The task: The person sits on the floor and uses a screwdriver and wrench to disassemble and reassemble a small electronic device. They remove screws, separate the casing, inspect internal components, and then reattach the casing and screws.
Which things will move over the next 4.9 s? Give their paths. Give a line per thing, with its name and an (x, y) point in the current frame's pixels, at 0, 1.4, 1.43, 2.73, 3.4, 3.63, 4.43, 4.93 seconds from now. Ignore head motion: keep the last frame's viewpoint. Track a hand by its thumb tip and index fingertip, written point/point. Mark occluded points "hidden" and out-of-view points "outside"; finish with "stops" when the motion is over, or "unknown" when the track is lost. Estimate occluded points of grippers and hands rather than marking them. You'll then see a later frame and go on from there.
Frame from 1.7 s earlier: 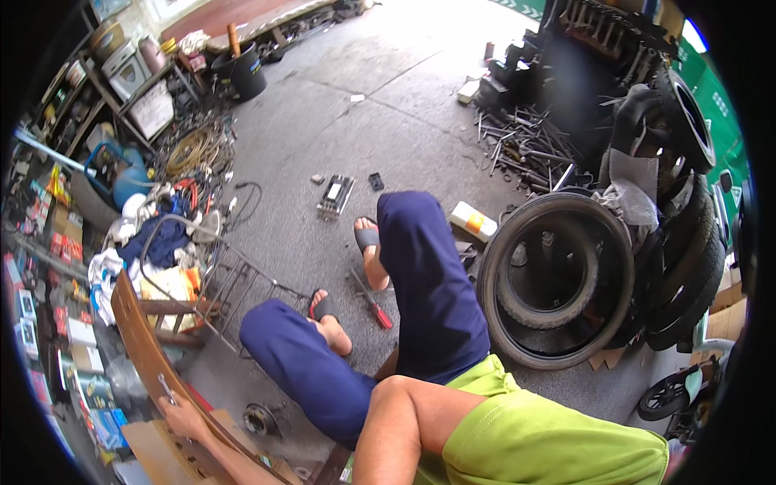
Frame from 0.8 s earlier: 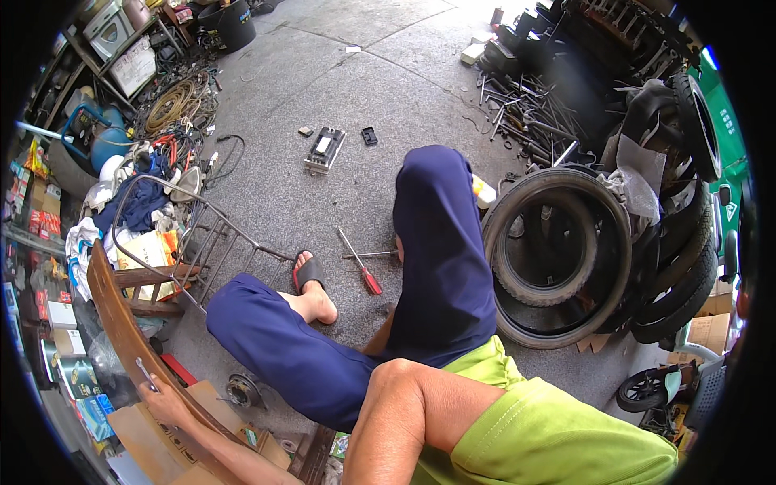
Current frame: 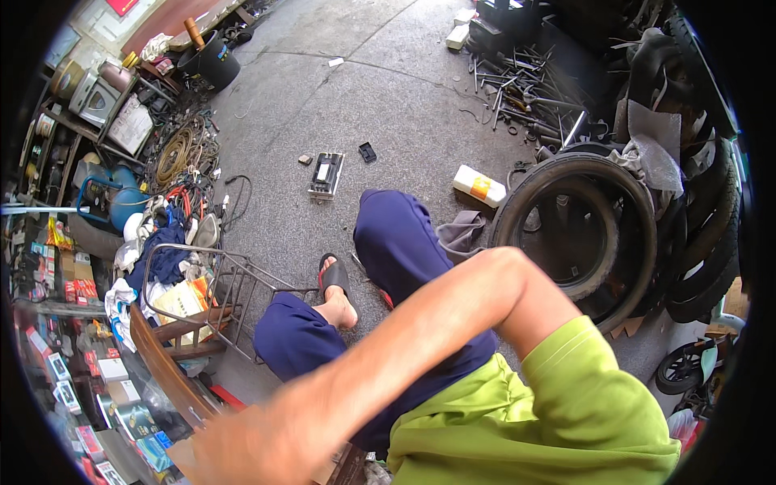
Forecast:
small dusty plastic terminal cover: (304, 159) (304, 159) (304, 159) (313, 166) (345, 213) (341, 212) (337, 219) (340, 224)
bunch of silver wrenches: hidden (332, 254) (332, 255) (332, 255) (319, 228) (315, 223) (314, 229) (317, 231)
left hand: (205, 414)/(207, 425) (334, 246)/(341, 251) (334, 246)/(341, 251) (332, 249)/(341, 252) (329, 222)/(336, 224) (326, 217)/(333, 217) (322, 224)/(329, 222) (325, 226)/(331, 225)
right hand: outside/(243, 466) (325, 180)/(326, 152) (326, 182)/(325, 154) (315, 170)/(312, 166) (351, 202)/(355, 211) (347, 203)/(352, 213) (343, 210)/(345, 219) (344, 216)/(349, 222)

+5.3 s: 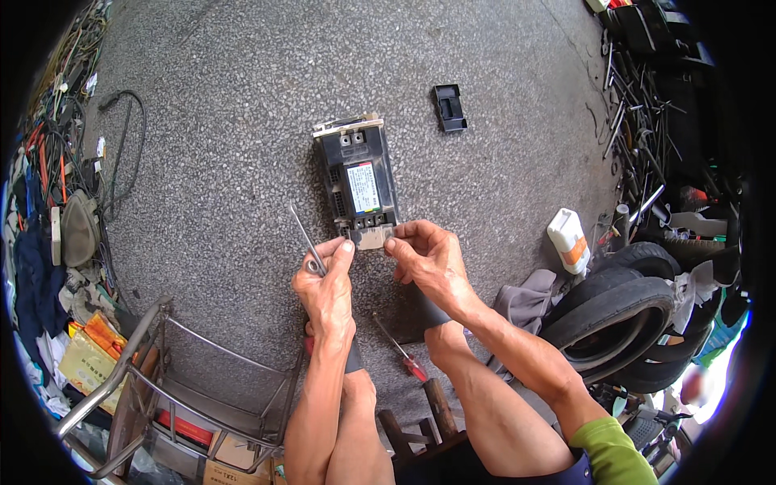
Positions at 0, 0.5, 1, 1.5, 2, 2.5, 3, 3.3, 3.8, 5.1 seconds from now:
small dusty plastic terminal cover: (371, 238) (373, 225) stops
larger black plastic terminal cover: (449, 109) (449, 109) (449, 109) (449, 109) (449, 109) (449, 109) (447, 107) (451, 111) (386, 129) (349, 143)
bunch of silver wrenches: (315, 256) (323, 248) (325, 246) (326, 240) (327, 250) (330, 242) (315, 268) (312, 273) (314, 273) (299, 175)
left hand: (346, 245)/(342, 244) (351, 235)/(347, 234) (357, 234)/(352, 237) (361, 228)/(353, 239) (358, 239)/(353, 243) (359, 235)/(354, 242) (340, 253)/(340, 263) (334, 258)/(334, 267) (337, 261)/(338, 270) (329, 161)/(325, 165)
right hand: (387, 241)/(389, 240) (390, 227)/(396, 218) (394, 222)/(391, 212) (393, 217)/(397, 225) (395, 221)/(404, 221) (379, 226)/(399, 205) (441, 140)/(450, 117) (448, 135)/(454, 122) (417, 118)/(404, 117) (377, 155)/(368, 129)

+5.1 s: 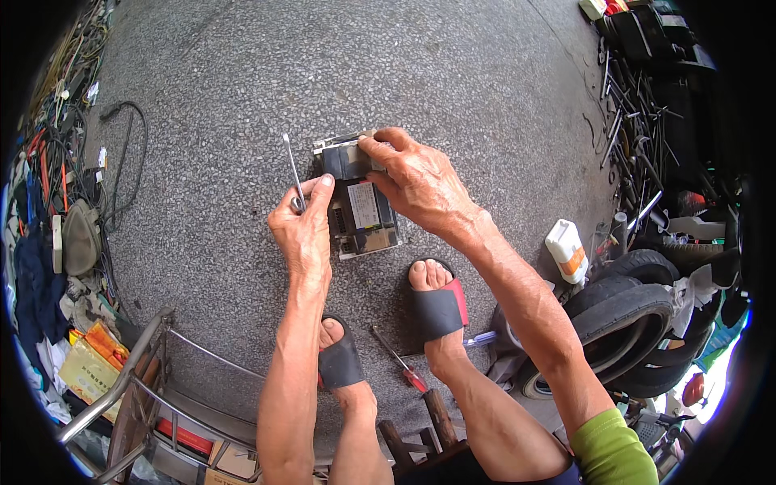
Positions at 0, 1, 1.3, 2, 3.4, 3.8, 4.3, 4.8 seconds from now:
bunch of silver wrenches: (298, 192) (293, 183) (293, 185) (294, 180) (313, 260) (288, 274) (273, 276) (245, 218)
handful of small brass bolts: hidden hidden hidden hidden hidden (398, 262) (409, 236) (413, 243)
left hand: (328, 178)/(324, 182) (327, 176)/(316, 190) (329, 175)/(319, 188) (326, 174)/(317, 186) (330, 261)/(324, 258) (316, 269)/(309, 268) (294, 257)/(295, 254) (268, 210)/(260, 208)
right hand: (375, 172)/(367, 146) (372, 170)/(365, 142) (377, 161)/(364, 143) (372, 154)/(386, 135) (373, 293)/(372, 284) (398, 273)/(399, 257) (406, 242)/(412, 234) (420, 248)/(411, 247)

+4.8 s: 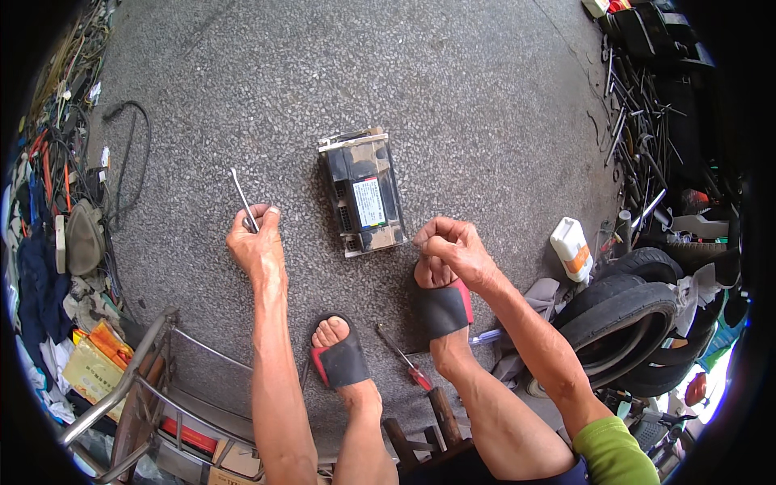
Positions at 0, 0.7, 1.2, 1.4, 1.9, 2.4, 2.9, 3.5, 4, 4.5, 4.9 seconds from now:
larger black plastic terminal cover: (358, 161) (358, 161) (358, 161) (358, 161) (358, 161) (358, 161) (358, 161) (358, 161) (360, 162) (362, 162) (365, 176)
bunch of silver wrenches: (250, 216) (341, 295) (332, 297) (343, 300) (299, 301) (309, 299) (310, 288) (328, 280) (341, 282) stops
handful of small brass bolts: (420, 241) (373, 291) (375, 290) (379, 293) hidden hidden hidden (414, 271) hidden hidden hidden
left hand: (273, 208)/(265, 206) (365, 298)/(360, 294) (363, 301)/(353, 288) (369, 302)/(359, 287) (316, 290)/(314, 287) (330, 289)/(330, 289) (320, 291)/(320, 287) (339, 290)/(322, 279) (335, 151)/(309, 148) (333, 161)/(324, 152) (331, 177)/(321, 154)
right hand: (427, 246)/(417, 245) (386, 278)/(360, 285) (386, 272)/(359, 285) (384, 270)/(364, 290) (377, 305)/(395, 303) (381, 328)/(387, 327) (367, 313)/(374, 321) (395, 247)/(402, 274) (382, 245)/(415, 268) (378, 248)/(415, 261) (380, 264)/(419, 266)

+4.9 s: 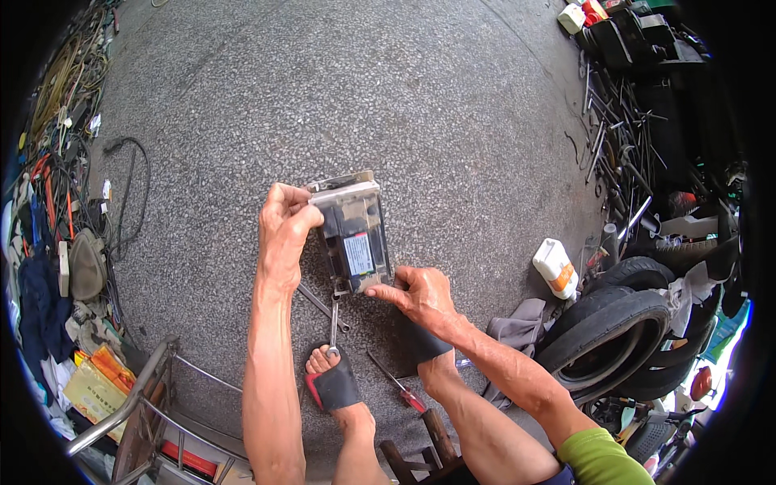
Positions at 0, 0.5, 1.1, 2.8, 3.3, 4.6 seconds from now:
black and silver motor controller box: (352, 238) (361, 267) (375, 313) (370, 285) (394, 300) (324, 278)
larger black plastic terminal cover: (348, 217) (365, 285) (382, 339) (383, 301) (405, 316) (305, 265)
left hand: (318, 218)/(308, 196) (383, 305)/(302, 221) (382, 341)/(352, 300) (394, 305)/(341, 273) (406, 314)/(376, 285) (306, 275)/(273, 270)
right hand: (367, 295)/(404, 295) (377, 313)/(406, 310) (396, 319)/(403, 308) (390, 314)/(409, 310) (395, 320)/(400, 308) (384, 300)/(408, 307)

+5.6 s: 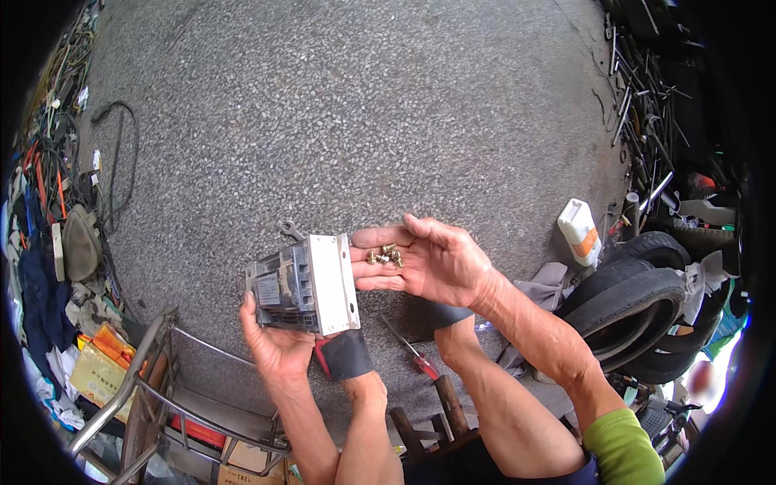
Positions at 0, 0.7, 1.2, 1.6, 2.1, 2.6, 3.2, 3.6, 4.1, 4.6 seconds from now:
black and silver motor controller box: (303, 285) (310, 295) (313, 305) (317, 281) (321, 284) (328, 280) (333, 274) (344, 279) (316, 277) (313, 282)
small dusty plastic terminal cover: (297, 276) (296, 289) (297, 297) (342, 266) (361, 267) (372, 262) (386, 252) (379, 254) (319, 264) (307, 275)
larger black plastic terminal cover: (258, 281) hidden hidden (262, 279) (274, 276) (284, 280) (293, 274) (295, 286) (260, 296) (256, 300)
handful of small brass bolts: (386, 256) (388, 267) (387, 275) (402, 259) hidden hidden hidden hidden (395, 244) (394, 249)
left hand: (243, 293)/(269, 277) (252, 290)/(296, 268) (256, 293)/(298, 273) (257, 288)/(268, 278) (270, 283)/(271, 282) (247, 294)/(276, 278) (240, 294)/(276, 276) (290, 291)/(298, 280) (253, 309)/(270, 281) (252, 315)/(268, 283)
right hand: (410, 208)/(353, 238) (410, 216)/(349, 247) (410, 225)/(352, 260) (393, 232)/(374, 247) (370, 251)/(372, 265) (374, 256)/(381, 258) (386, 243)/(384, 247) (380, 248)/(386, 248) (399, 202)/(363, 231) (402, 225)/(358, 237)

